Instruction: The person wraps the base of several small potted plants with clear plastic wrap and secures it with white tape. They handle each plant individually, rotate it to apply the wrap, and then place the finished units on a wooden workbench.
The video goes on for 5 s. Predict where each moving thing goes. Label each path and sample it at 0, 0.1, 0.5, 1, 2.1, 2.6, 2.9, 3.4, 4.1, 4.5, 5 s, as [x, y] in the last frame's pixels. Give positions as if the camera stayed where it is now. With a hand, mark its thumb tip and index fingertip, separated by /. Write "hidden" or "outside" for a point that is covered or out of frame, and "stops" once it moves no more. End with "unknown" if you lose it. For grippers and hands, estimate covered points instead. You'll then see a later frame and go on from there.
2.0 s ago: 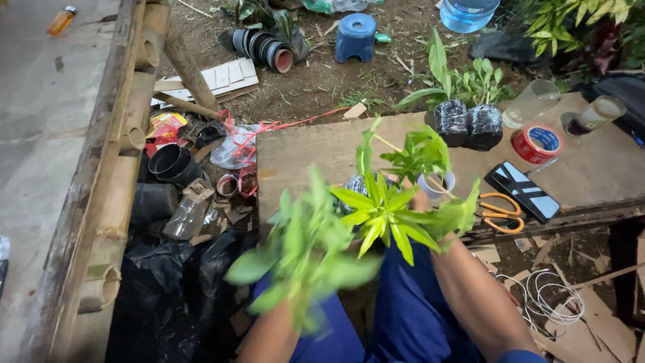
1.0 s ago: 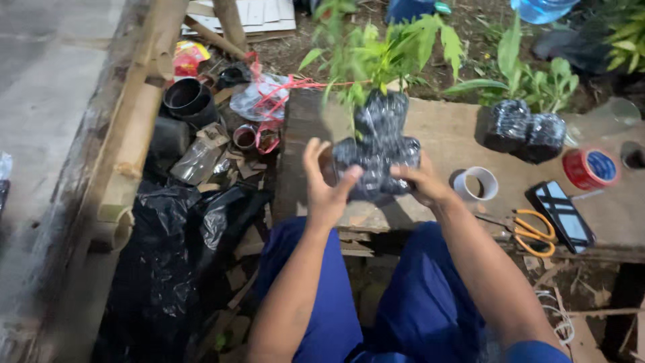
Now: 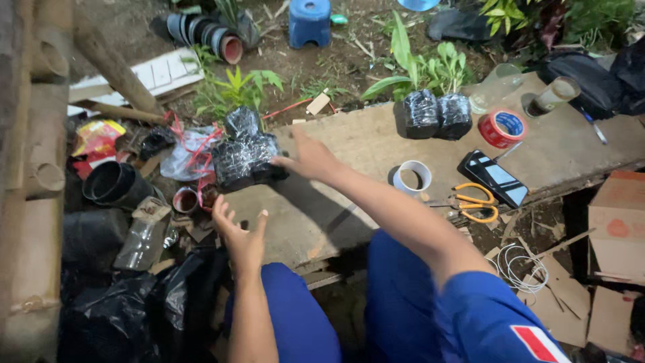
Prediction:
pair of wrapped seedlings: [435, 114] [435, 114] [435, 114] [435, 114] [435, 114] [435, 114] [435, 114] [435, 114] [423, 110] [416, 122] [340, 173]
thin metal cutter blade: [340, 218] [340, 218] [340, 218] [340, 218] [340, 218] [330, 195] [444, 155] [428, 189] stops
left hand: [265, 217]/[223, 199] [264, 219]/[225, 201] outside [304, 305]/[306, 313] outside [242, 336]/[232, 350] [250, 306]/[235, 316] [376, 261]/[367, 241] [358, 263]/[350, 248] [364, 247]/[355, 236] [327, 238]/[307, 194]
right hand: [275, 162]/[293, 131] [309, 186]/[312, 163] [422, 230]/[410, 222] [514, 293]/[492, 281] [359, 196]/[339, 189] [341, 198]/[333, 190] [449, 167]/[457, 166] [446, 104]/[455, 107] [430, 103]/[446, 111] [421, 114]/[435, 120] [362, 164]/[334, 133]

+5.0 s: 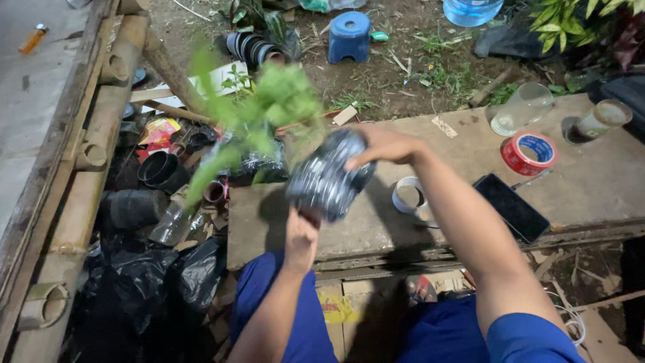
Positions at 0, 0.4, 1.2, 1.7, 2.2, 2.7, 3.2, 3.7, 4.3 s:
pair of wrapped seedlings: [331, 176] [299, 194] [323, 210] [327, 212] [323, 204] stops
left hand: [310, 236]/[304, 195] [313, 221]/[285, 203] [328, 222]/[304, 199] [330, 220]/[308, 199] [304, 217]/[300, 196] [309, 218]/[300, 199] [308, 218]/[301, 200] [313, 220]/[303, 199] [313, 216]/[305, 201]
right hand: [350, 170]/[333, 139] [325, 200]/[296, 147] [362, 283]/[352, 249] [393, 295]/[370, 259] [428, 103]/[421, 98] [389, 123]/[390, 107] [387, 112]/[387, 109] [450, 18]/[453, 14] [415, 117]/[420, 95]

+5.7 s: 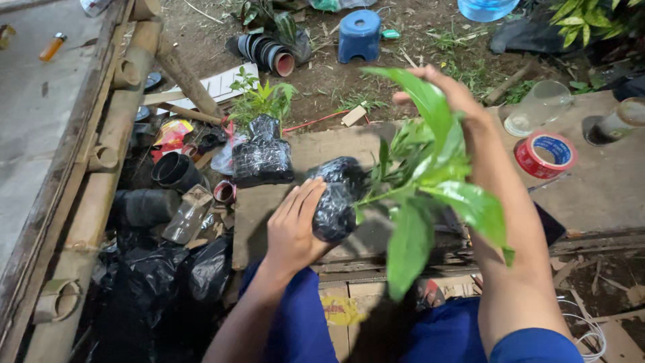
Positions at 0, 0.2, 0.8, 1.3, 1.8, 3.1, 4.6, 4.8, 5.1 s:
pair of wrapped seedlings: [336, 197] [322, 213] [328, 214] [346, 139] [334, 162] [337, 191] [333, 170] stops
white tape roll: [431, 179] [431, 179] [431, 179] [431, 179] [431, 179] [431, 179] [390, 203] [377, 192] [381, 184]
left hand: [343, 229]/[322, 184] [319, 240]/[305, 192] [327, 230]/[312, 184] [333, 130]/[342, 129] [328, 147]/[324, 152] [343, 167]/[316, 160] [360, 203]/[354, 163] [351, 194]/[339, 160] [353, 186]/[351, 172]
right hand: [431, 64]/[398, 73] [464, 55]/[393, 87] [445, 195]/[422, 129] [376, 143]/[366, 139] [361, 152]/[364, 160] [359, 164]/[359, 168] [396, 187]/[385, 184] [447, 165]/[445, 162] [446, 166]/[456, 151]

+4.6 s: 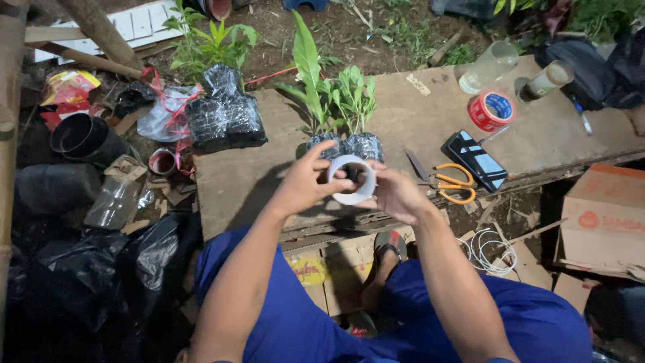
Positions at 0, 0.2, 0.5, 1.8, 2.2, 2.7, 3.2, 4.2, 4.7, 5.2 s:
white tape roll: [351, 179] [335, 169] [339, 161] [377, 182] [388, 193] [386, 189] [381, 215] [380, 204] [377, 205] [377, 198]
left hand: [347, 188]/[334, 141] [332, 176]/[313, 136] [337, 168]/[330, 150] [364, 200]/[362, 167] [373, 207]/[375, 177] [376, 216]/[366, 161] [374, 232]/[385, 199] [373, 215]/[377, 183] [373, 222]/[379, 187] [355, 191]/[366, 170]
right hand: [379, 168]/[363, 163] [420, 142]/[416, 139] [418, 143]/[426, 128] [399, 212]/[389, 167] [395, 213]/[386, 183] [407, 208]/[400, 177] [397, 216]/[384, 216] [404, 201]/[387, 205] [401, 205]/[387, 213] [408, 206]/[389, 204]

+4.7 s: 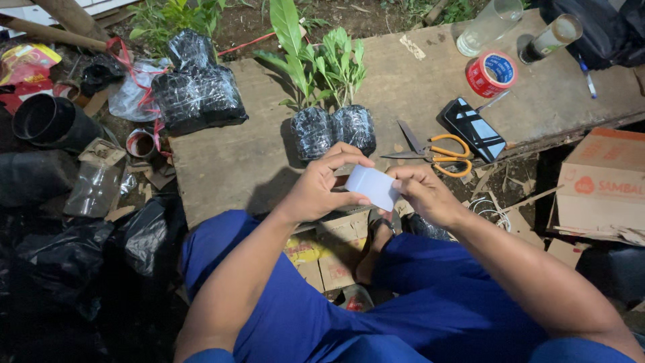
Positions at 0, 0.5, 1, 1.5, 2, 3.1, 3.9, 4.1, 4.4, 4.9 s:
white tape roll: [372, 187] [372, 180] [370, 189] [371, 189] [375, 191] [365, 141] [343, 160] [344, 160] [347, 166] [348, 164]
left hand: [367, 205]/[374, 167] [348, 173]/[360, 150] [378, 210]/[382, 173] [378, 211]/[379, 174] [381, 213]/[382, 177] [367, 148]/[360, 119] [342, 172]/[342, 139] [352, 177]/[354, 145] [354, 183]/[354, 148] [354, 183]/[353, 145]
right hand: [396, 186]/[382, 195] [404, 188]/[384, 185] [388, 185]/[376, 188] [394, 187]/[381, 191] [395, 185]/[387, 193] [379, 165]/[377, 126] [361, 158]/[352, 165] [357, 155]/[352, 163] [366, 159]/[356, 167] [368, 156]/[356, 162]

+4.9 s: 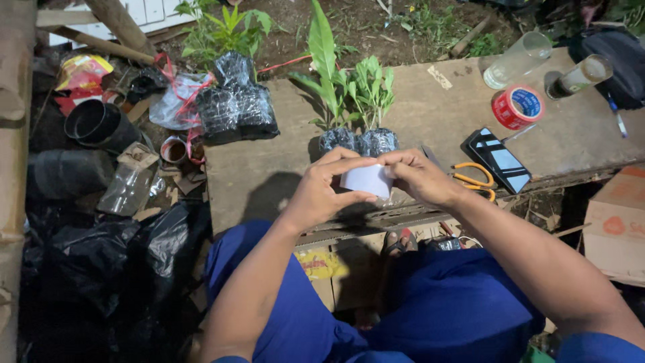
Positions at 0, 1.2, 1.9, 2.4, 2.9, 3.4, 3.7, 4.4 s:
white tape roll: [367, 180] [366, 179] [374, 171] [375, 171] [370, 164] [369, 170] [370, 168] [374, 174]
left hand: [372, 200]/[374, 163] [370, 197]/[372, 159] [369, 191]/[370, 155] [370, 190]/[372, 155] [364, 183]/[367, 149] [364, 188]/[366, 154] [366, 188]/[367, 153] [369, 194]/[371, 160]
right hand: [388, 174]/[375, 179] [395, 167]/[378, 166] [397, 178]/[392, 175] [393, 182]/[387, 173] [383, 181]/[379, 171] [384, 182]/[382, 173] [386, 184]/[385, 173] [392, 189]/[391, 181]

